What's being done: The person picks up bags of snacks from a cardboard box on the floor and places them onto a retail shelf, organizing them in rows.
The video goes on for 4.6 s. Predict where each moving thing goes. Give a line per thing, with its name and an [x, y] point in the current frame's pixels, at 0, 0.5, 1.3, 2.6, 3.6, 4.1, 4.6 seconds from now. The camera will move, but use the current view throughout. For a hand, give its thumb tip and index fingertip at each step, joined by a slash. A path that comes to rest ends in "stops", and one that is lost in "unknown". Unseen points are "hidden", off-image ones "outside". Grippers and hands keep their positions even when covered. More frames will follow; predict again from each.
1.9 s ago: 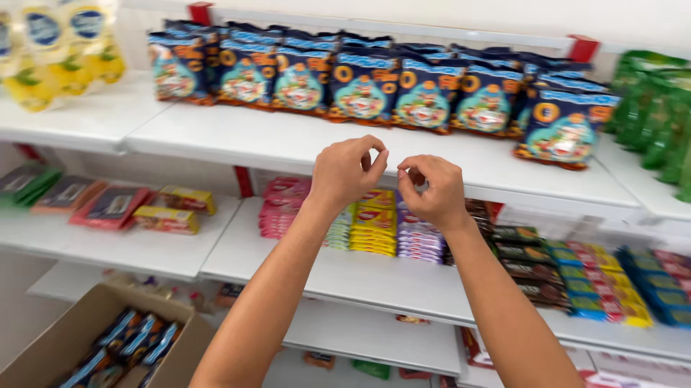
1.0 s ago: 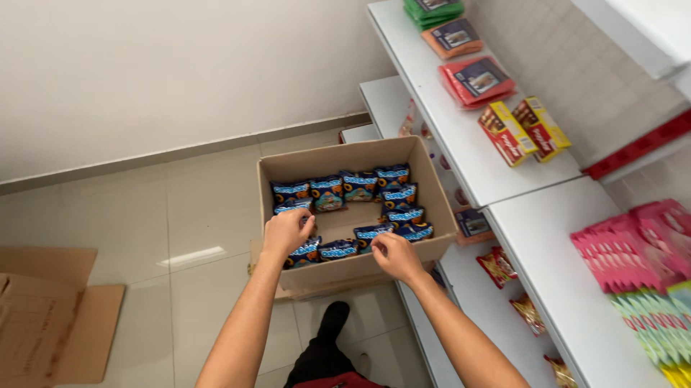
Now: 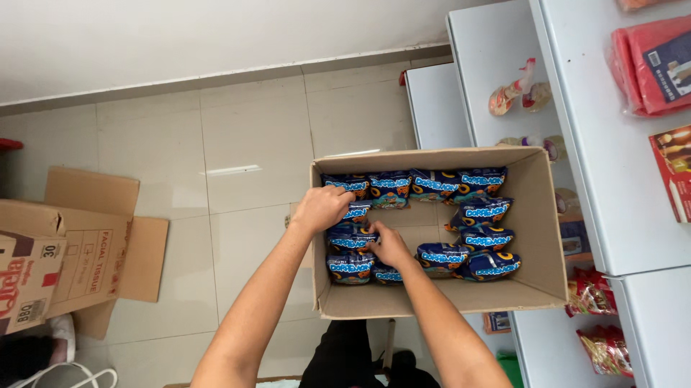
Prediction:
blue Doraemon snack bag: [351, 238] [405, 222] [489, 254] [474, 251] [453, 232] outside hidden
left hand: [346, 202]/[345, 201] [398, 216]/[383, 183] [473, 258]/[473, 222] [453, 257]/[440, 210] [440, 238]/[435, 198] [653, 233]/[655, 149] unknown
right hand: [367, 246]/[371, 234] [422, 214]/[429, 199] [486, 253]/[506, 224] [470, 262]/[479, 241] [465, 237]/[481, 210] outside unknown

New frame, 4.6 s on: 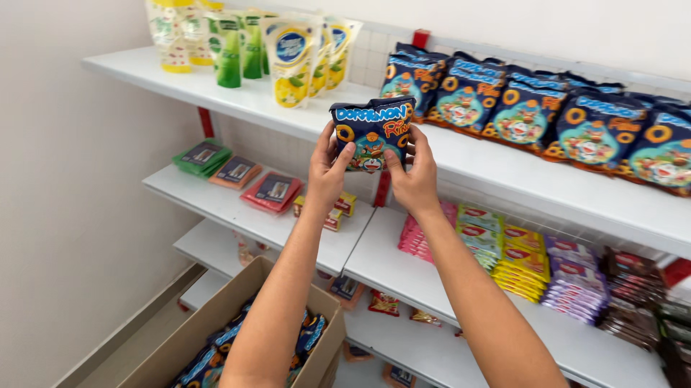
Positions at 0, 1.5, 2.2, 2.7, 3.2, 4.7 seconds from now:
blue Doraemon snack bag: [373, 136] outside outside outside outside hidden
left hand: [353, 143]/[338, 117] outside outside outside [612, 190]/[608, 190] outside
right hand: [385, 148]/[405, 126] outside outside outside [659, 216]/[651, 214] outside

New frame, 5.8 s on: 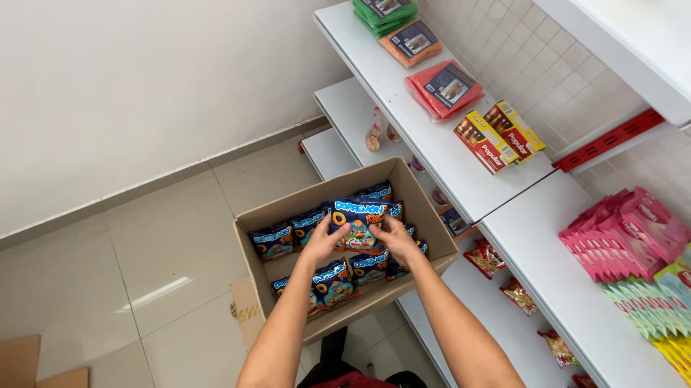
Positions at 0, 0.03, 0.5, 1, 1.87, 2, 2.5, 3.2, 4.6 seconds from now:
blue Doraemon snack bag: [357, 224] [359, 223] [367, 211] [368, 207] [354, 192] [356, 185] [502, 122] outside outside
left hand: [354, 227]/[346, 214] [357, 230]/[349, 214] [366, 226]/[351, 203] [359, 228]/[343, 199] [380, 215]/[343, 188] [377, 204]/[342, 178] [477, 138]/[447, 93] outside outside
right hand: [366, 225]/[368, 215] [369, 228]/[370, 217] [359, 227]/[387, 200] [385, 212]/[383, 200] [367, 231]/[370, 203] [378, 214]/[379, 191] [521, 139]/[565, 91] outside outside

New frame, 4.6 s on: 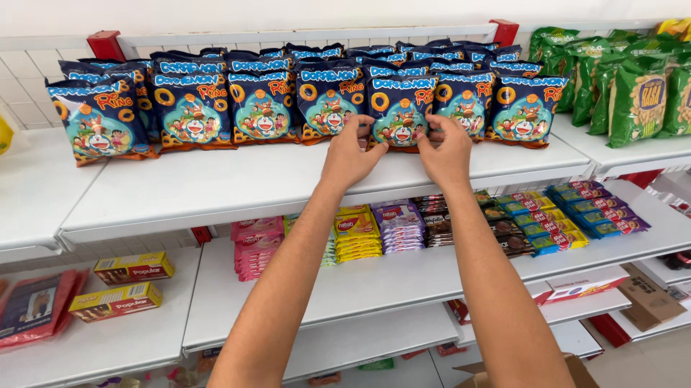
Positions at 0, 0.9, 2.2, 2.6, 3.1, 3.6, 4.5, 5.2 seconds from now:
left hand: [387, 147]/[373, 123] [376, 155]/[384, 123] outside outside outside outside outside outside
right hand: [419, 137]/[425, 116] [413, 144]/[409, 119] outside outside outside outside outside outside

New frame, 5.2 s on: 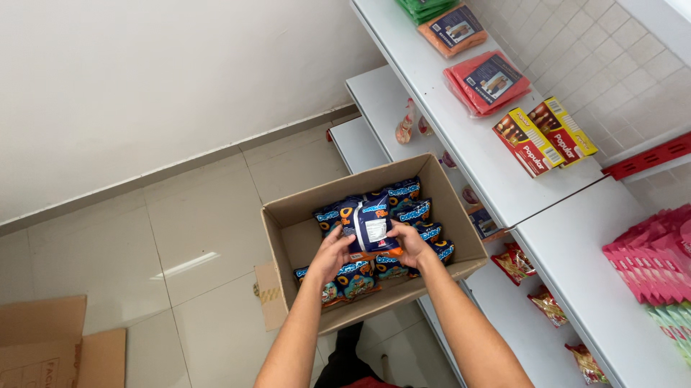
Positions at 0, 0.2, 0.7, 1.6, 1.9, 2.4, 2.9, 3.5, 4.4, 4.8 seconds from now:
blue Doraemon snack bag: [365, 224] [359, 225] [363, 225] [374, 219] [392, 195] outside outside hidden hidden hidden
left hand: [356, 234]/[349, 221] [354, 235]/[337, 219] [358, 242]/[340, 218] [362, 229]/[349, 213] [383, 211]/[365, 185] [608, 142]/[617, 77] outside outside outside outside
right hand: [388, 235]/[374, 219] [383, 239]/[381, 216] [375, 245]/[380, 217] [392, 233]/[384, 217] [399, 207]/[416, 182] [649, 153]/outside outside outside outside outside

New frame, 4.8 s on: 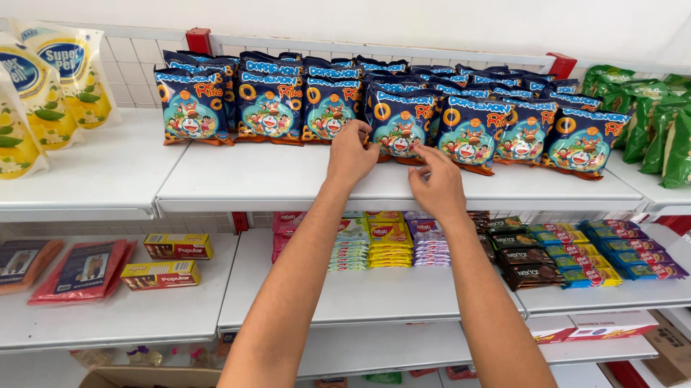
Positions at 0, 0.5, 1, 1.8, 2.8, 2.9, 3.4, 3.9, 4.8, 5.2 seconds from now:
blue Doraemon snack bag: [399, 124] [393, 137] hidden hidden hidden hidden hidden hidden hidden hidden
left hand: [376, 146]/[370, 133] [281, 175]/[282, 172] outside outside outside outside outside outside outside outside
right hand: [412, 170]/[413, 147] [330, 197]/[319, 194] outside outside outside outside outside outside outside outside

